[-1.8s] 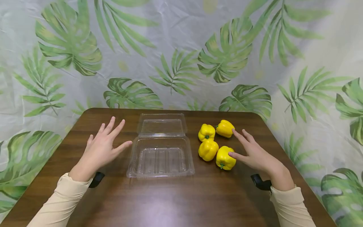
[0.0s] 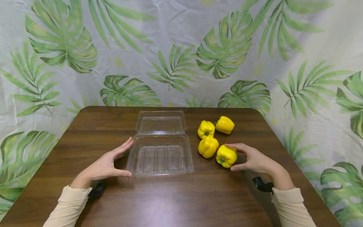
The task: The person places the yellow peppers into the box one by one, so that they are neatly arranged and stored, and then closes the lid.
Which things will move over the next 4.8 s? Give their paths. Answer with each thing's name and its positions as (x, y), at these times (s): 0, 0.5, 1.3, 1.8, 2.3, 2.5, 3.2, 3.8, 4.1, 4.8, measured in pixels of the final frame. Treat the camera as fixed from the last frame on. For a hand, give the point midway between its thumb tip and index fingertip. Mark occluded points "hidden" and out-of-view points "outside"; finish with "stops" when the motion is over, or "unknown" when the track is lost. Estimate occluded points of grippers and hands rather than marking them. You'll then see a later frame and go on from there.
yellow bell pepper: (226, 156) (226, 157) (226, 158) (227, 156) (226, 145) (223, 142) (211, 133) (189, 128) (178, 131) (162, 138)
right hand: (230, 155) (231, 155) (229, 154) (231, 153) (229, 143) (227, 140) (214, 130) (192, 127) (181, 128) (164, 135)

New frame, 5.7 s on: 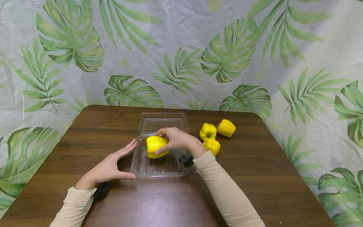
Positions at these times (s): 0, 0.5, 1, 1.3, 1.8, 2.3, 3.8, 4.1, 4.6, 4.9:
right hand: (158, 144) (155, 147) (153, 147) (152, 147) (153, 147) (153, 147) (171, 139) (182, 139) (196, 139) (201, 139)

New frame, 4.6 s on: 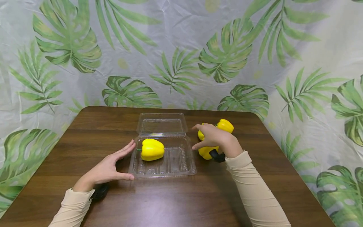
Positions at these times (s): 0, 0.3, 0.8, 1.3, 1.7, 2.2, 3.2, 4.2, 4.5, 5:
right hand: (194, 138) (199, 139) (205, 140) (209, 143) (210, 144) (210, 145) (210, 147) (209, 147) (209, 147) (211, 144)

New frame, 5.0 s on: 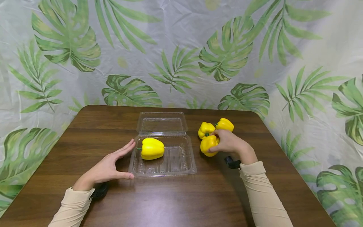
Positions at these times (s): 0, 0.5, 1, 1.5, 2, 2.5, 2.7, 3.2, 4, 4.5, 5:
yellow bell pepper: (210, 146) (210, 144) (208, 142) (207, 140) (204, 139) (199, 137) (198, 136) (195, 134) (185, 136) (180, 139) (176, 143)
right hand: (211, 143) (212, 141) (210, 139) (209, 138) (206, 137) (202, 135) (201, 135) (198, 133) (188, 135) (183, 138) (179, 141)

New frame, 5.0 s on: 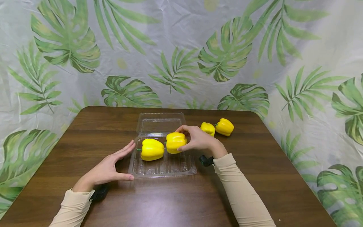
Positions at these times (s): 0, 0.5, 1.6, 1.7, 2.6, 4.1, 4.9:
yellow bell pepper: (176, 143) (173, 145) (172, 148) stops
right hand: (179, 141) (177, 143) (175, 147) (175, 147) (176, 149) (182, 138) (203, 128)

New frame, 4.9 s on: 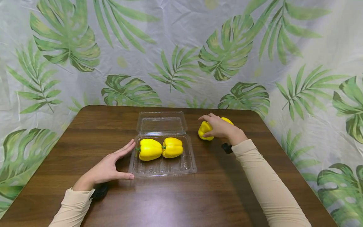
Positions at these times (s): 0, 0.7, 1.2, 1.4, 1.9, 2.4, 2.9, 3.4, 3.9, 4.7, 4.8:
yellow bell pepper: (227, 121) (227, 121) (227, 121) (227, 121) (225, 125) (225, 125) (225, 125) (225, 124) (220, 119) (208, 112) (207, 113)
right hand: (203, 128) (217, 124) (225, 122) (227, 121) (227, 122) (227, 124) (227, 125) (227, 123) (223, 118) (213, 112) (211, 113)

